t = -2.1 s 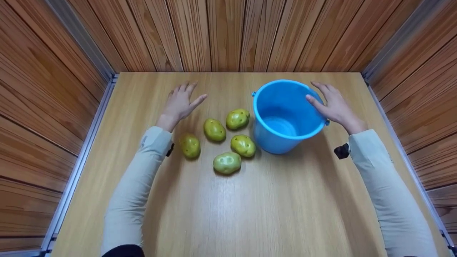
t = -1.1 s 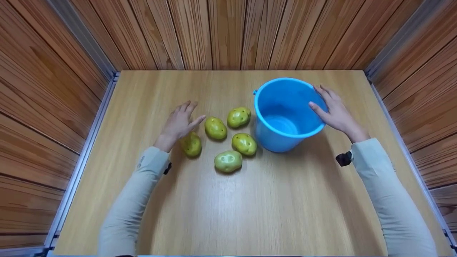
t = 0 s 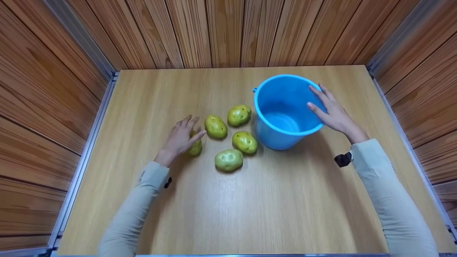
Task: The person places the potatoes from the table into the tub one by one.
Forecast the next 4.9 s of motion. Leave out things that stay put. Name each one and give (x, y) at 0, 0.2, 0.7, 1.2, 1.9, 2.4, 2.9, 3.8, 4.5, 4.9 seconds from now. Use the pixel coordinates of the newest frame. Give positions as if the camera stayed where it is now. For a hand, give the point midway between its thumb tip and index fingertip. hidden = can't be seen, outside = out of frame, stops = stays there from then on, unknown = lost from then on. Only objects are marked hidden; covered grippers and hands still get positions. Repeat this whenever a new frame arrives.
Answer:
yellow-green potato: (193, 145) (193, 145) (193, 145) (192, 142) (193, 140) (193, 137) (192, 130) (199, 119) (207, 110) (212, 108)
left hand: (205, 125) (205, 128) (204, 136) (204, 139) (204, 138) (204, 136) (203, 129) (210, 117) (219, 110) (223, 108)

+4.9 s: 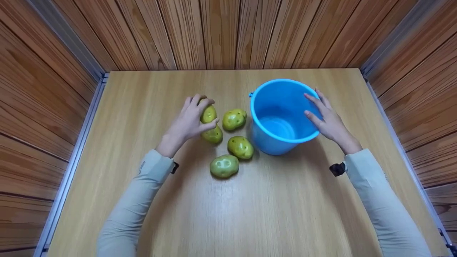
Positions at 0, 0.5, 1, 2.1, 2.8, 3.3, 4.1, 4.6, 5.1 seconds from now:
yellow-green potato: (207, 113) (210, 109) (219, 105) (239, 102) (253, 100) (262, 98) (274, 103) (271, 114) (290, 129)
left hand: (219, 113) (222, 108) (231, 105) (253, 103) (267, 100) (276, 98) (287, 103) (288, 104) (279, 101)

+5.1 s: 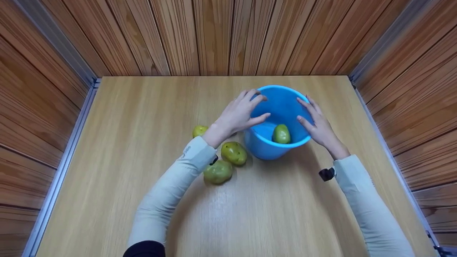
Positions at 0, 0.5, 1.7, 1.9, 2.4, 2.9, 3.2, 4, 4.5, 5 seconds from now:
left hand: (272, 108) (263, 107) (238, 110) (234, 111) (225, 115) (219, 120) (218, 122) (217, 130) (217, 135) (217, 137)

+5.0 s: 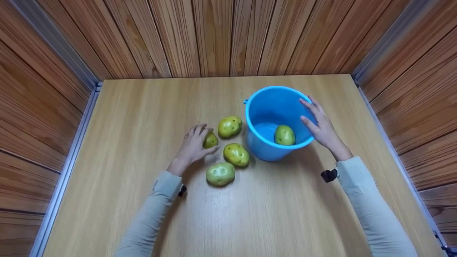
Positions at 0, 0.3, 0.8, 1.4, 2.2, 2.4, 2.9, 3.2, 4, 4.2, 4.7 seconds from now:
yellow-green potato with dark spots: (209, 140) (209, 140) (209, 140) (210, 139) (210, 139) (208, 138) (208, 136) (209, 134) (211, 131) (211, 130) (215, 128)
left hand: (219, 138) (219, 139) (220, 138) (220, 138) (220, 138) (218, 138) (218, 135) (219, 133) (222, 129) (222, 128) (225, 126)

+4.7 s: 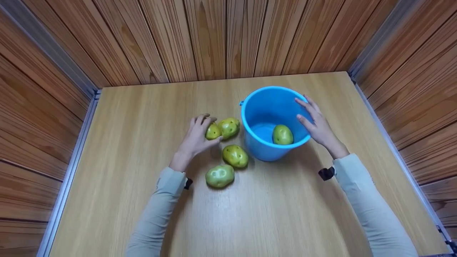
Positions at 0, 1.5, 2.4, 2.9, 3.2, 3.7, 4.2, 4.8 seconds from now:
yellow-green potato with dark spots: (211, 131) (219, 125) (226, 121) (229, 119) (232, 117) (238, 116) (245, 117) (257, 117)
left hand: (222, 128) (230, 123) (236, 119) (240, 117) (244, 115) (249, 114) (256, 114) (269, 117)

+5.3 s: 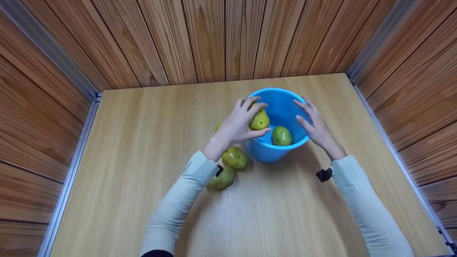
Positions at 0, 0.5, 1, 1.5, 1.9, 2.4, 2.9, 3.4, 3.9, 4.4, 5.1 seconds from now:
yellow-green potato with dark spots: (258, 119) (262, 120) (264, 121) (263, 135) stops
left hand: (272, 119) (275, 119) (278, 120) (274, 117) (270, 117) (265, 118) (259, 120) (254, 122) (250, 124) (248, 127) (245, 128)

